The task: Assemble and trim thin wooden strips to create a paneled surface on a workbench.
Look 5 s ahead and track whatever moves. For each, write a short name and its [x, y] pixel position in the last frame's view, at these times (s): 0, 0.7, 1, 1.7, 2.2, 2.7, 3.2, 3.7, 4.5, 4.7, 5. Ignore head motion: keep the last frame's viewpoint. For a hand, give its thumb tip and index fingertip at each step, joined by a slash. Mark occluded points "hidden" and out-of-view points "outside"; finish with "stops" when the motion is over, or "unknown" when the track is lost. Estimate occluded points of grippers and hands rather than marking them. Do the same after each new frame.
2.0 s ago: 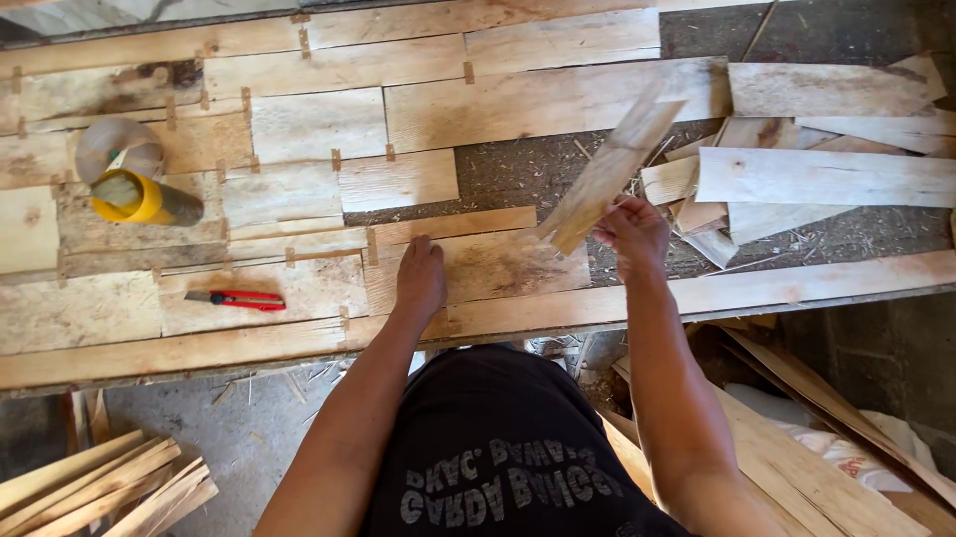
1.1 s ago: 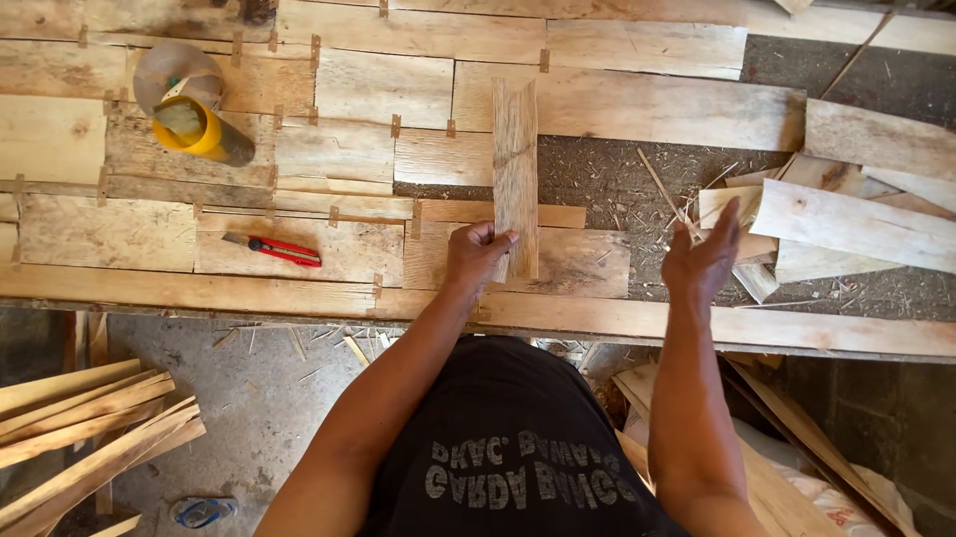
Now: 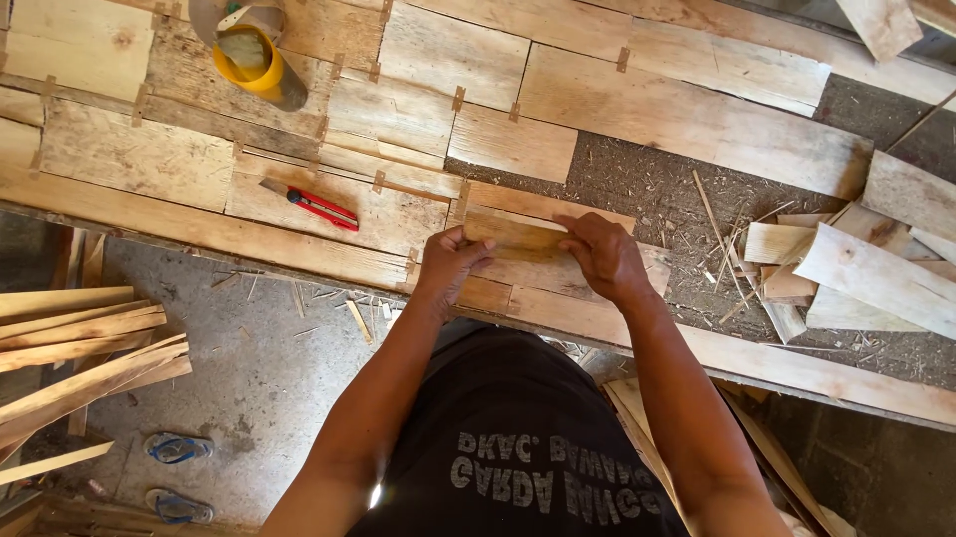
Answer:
thin brownish wood veneer strip: [520, 239] [513, 227] [500, 233] [294, 267] [283, 278] [443, 206] [555, 231] [539, 205] [536, 185] [529, 187] [526, 187]
red utility knife: [315, 204] [315, 204] [315, 204] [315, 204] [325, 206] [498, 209] [586, 206] [672, 205] [642, 185] [628, 181] [629, 183]
left hand: [490, 244]/[485, 241] [450, 231]/[450, 227] [436, 238]/[435, 234] [249, 333]/[249, 324] [229, 346]/[227, 336] [404, 276]/[407, 268] [538, 249]/[534, 226] [509, 205]/[504, 203] [502, 236]/[492, 202] [504, 238]/[484, 192] [506, 239]/[489, 192]
right hand: [561, 242]/[556, 217] [589, 217]/[585, 208] [578, 218]/[572, 218] [346, 223]/[343, 202] [333, 215]/[338, 206] [486, 237]/[481, 207] [581, 245]/[588, 249] [635, 222]/[646, 217] [609, 201]/[605, 202] [597, 198]/[594, 198] [599, 197]/[595, 199]

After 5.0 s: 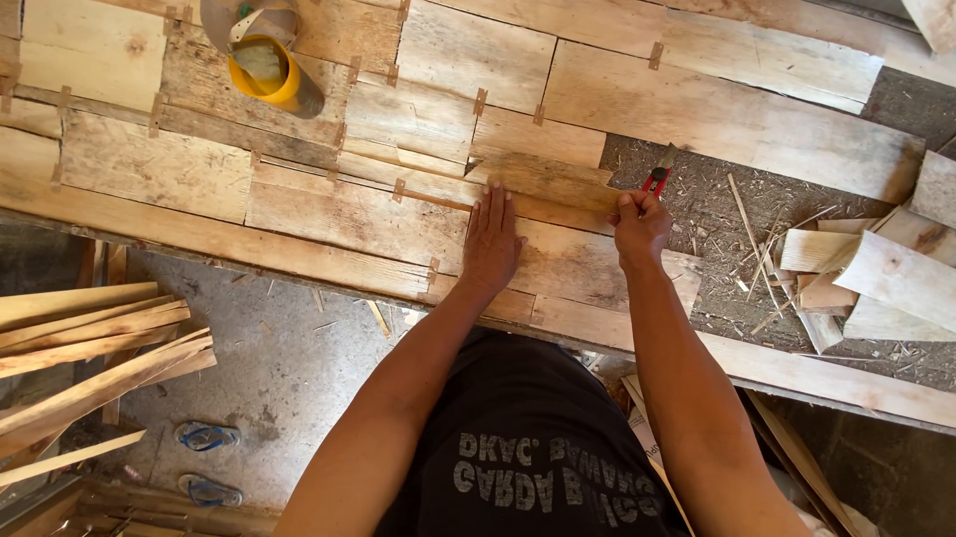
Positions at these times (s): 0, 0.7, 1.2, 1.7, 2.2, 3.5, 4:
thin brownish wood veneer strip: [547, 183] [553, 173] [553, 178] [550, 180] [548, 184] [542, 179] [503, 168]
red utility knife: [656, 179] [670, 181] [670, 181] [662, 180] [656, 179] [660, 184] [510, 175]
left hand: [524, 239]/[507, 190] [520, 236]/[492, 194] [513, 234]/[489, 196] [515, 229]/[495, 197] [514, 229]/[495, 202] [524, 225]/[527, 184] [520, 228]/[523, 186]
right hand: [623, 194]/[619, 196] [635, 194]/[631, 196] [636, 197]/[634, 198] [627, 196]/[624, 197] [623, 199]/[619, 203] [638, 205]/[631, 195] [538, 184]/[515, 163]

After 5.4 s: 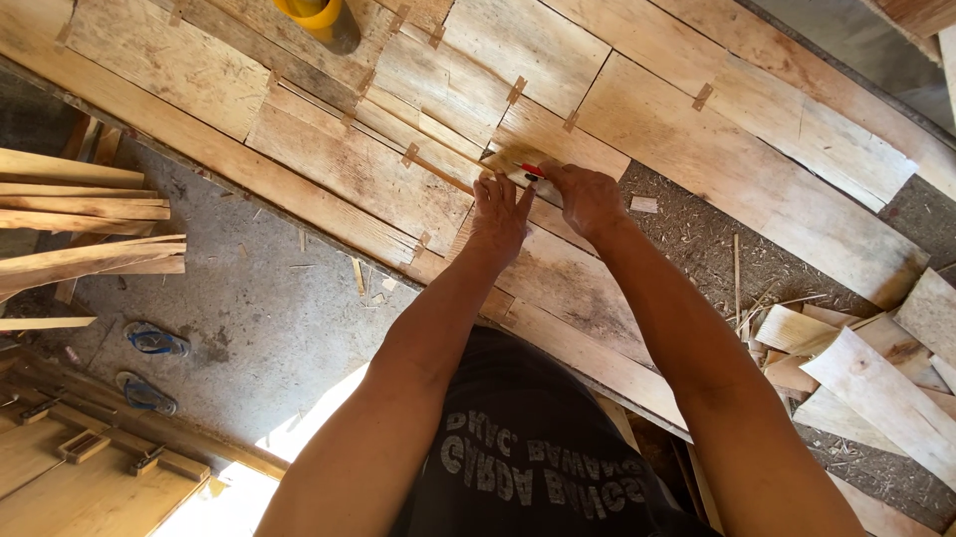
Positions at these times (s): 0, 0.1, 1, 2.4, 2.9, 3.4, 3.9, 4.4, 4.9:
thin brownish wood veneer strip: [520, 166] [520, 167] [533, 170] [548, 183] [551, 182] [550, 195] [536, 192] [543, 194] [546, 195]
red utility knife: [533, 172] [534, 173] [558, 184] [613, 215] [627, 228] [722, 282] [617, 185] [621, 190] [623, 194]
right hand: [567, 191]/[543, 165] [570, 191]/[545, 164] [591, 197]/[567, 172] [653, 240]/[621, 211] [666, 254]/[636, 224] [729, 309]/[719, 289] [608, 201]/[625, 181] [618, 215]/[636, 197] [626, 218]/[636, 202]

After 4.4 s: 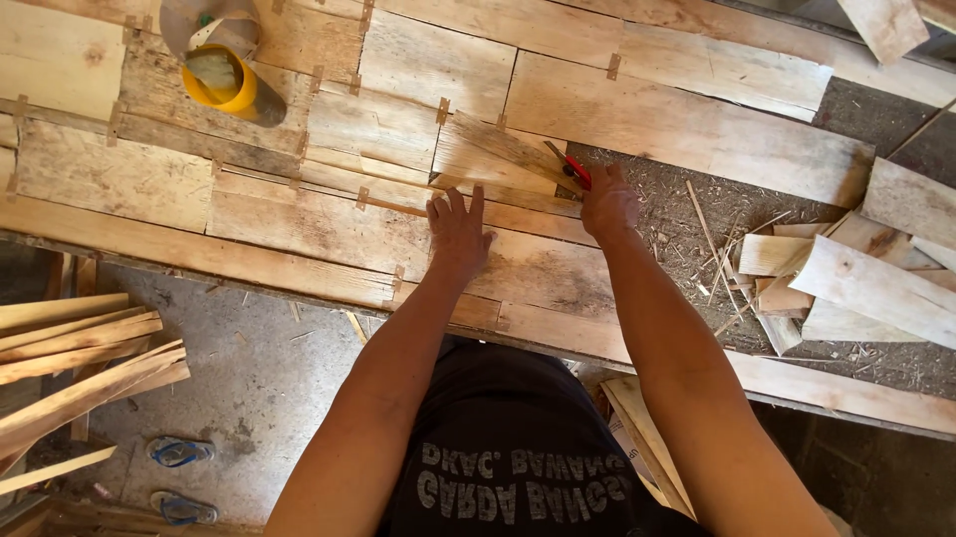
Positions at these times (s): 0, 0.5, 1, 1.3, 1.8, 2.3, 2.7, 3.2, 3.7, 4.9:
red utility knife: [577, 172] [579, 175] [675, 184] [859, 285] [678, 226] [591, 201] [583, 196] [518, 201] [515, 202] [524, 202]
notched wood veneer offcut: [511, 152] [518, 151] [646, 108] [939, 237] [912, 307] stops
left hand: [492, 235]/[474, 184] [485, 235]/[470, 184] [481, 225]/[471, 188] [492, 220]/[497, 205] [515, 231]/[503, 191] [510, 233]/[501, 194] [511, 238]/[506, 197] [513, 242]/[504, 198] [514, 242]/[504, 201] [519, 248]/[510, 203]
right hand: [580, 195]/[592, 174] [588, 196]/[593, 179] [656, 200]/[668, 198] [835, 266]/[842, 268] [677, 233]/[681, 226] [581, 214]/[594, 209] [581, 213]/[590, 210] [546, 213]/[530, 196] [547, 217]/[528, 195] [550, 210]/[538, 198]

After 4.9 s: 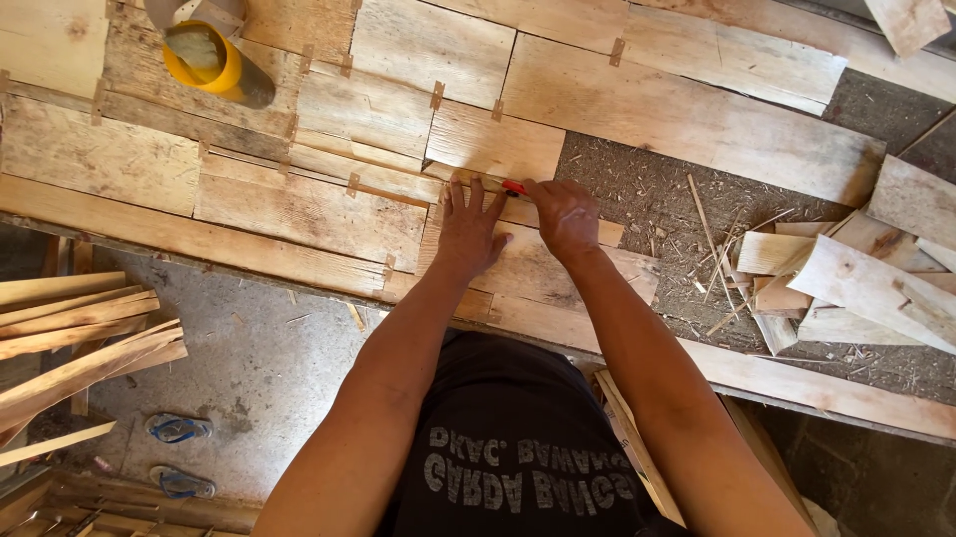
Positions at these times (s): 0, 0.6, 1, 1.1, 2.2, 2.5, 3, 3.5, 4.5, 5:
red utility knife: [515, 188] [512, 187] [513, 187] [515, 188] [546, 198] [553, 199] [568, 203] [585, 208] [688, 211] [689, 220]
left hand: [510, 235]/[501, 189] [510, 237]/[501, 189] [511, 236]/[502, 188] [510, 236]/[501, 188] [508, 235]/[501, 188] [509, 235]/[503, 187] [509, 235]/[502, 189] [508, 236]/[501, 188] [501, 235]/[487, 185] [492, 248]/[468, 201]
right hand: [542, 196]/[529, 184] [541, 202]/[526, 183] [544, 205]/[529, 186] [544, 205]/[532, 189] [577, 215]/[562, 196] [584, 213]/[568, 195] [600, 216]/[584, 201] [618, 225]/[600, 207] [688, 217]/[689, 210] [555, 195]/[553, 190]

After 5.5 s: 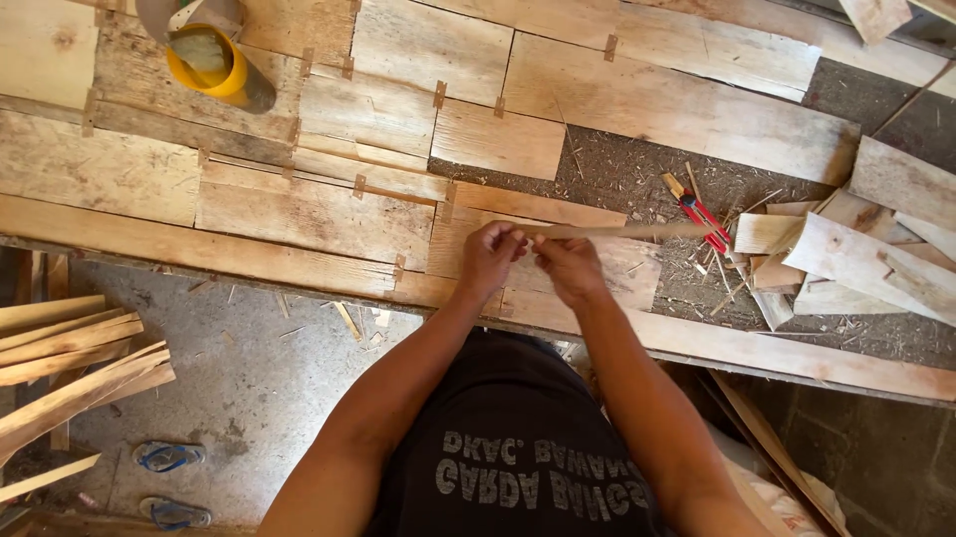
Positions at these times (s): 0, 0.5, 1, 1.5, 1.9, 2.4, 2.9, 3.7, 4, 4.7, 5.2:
thin brownish wood veneer strip: [609, 231] [503, 215] [484, 174] [477, 173] [479, 173] [479, 205] [481, 209] [491, 209] [491, 199] [474, 175] [479, 180]
left hand: [519, 232]/[522, 234] [456, 200]/[459, 210] [420, 197]/[418, 175] [435, 205]/[427, 172] [442, 199]/[431, 168] [460, 196]/[460, 184] [458, 188]/[456, 182] [450, 191]/[441, 184] [432, 186]/[421, 180] [417, 166]/[408, 160] [421, 172]/[412, 171]
right hand: [538, 238]/[539, 236] [541, 232]/[541, 203] [525, 192]/[523, 173] [517, 190]/[513, 172] [518, 190]/[517, 171] [519, 234]/[513, 206] [521, 242]/[512, 207] [531, 241]/[537, 197] [570, 213]/[571, 201] [554, 185]/[557, 181] [558, 190]/[562, 188]

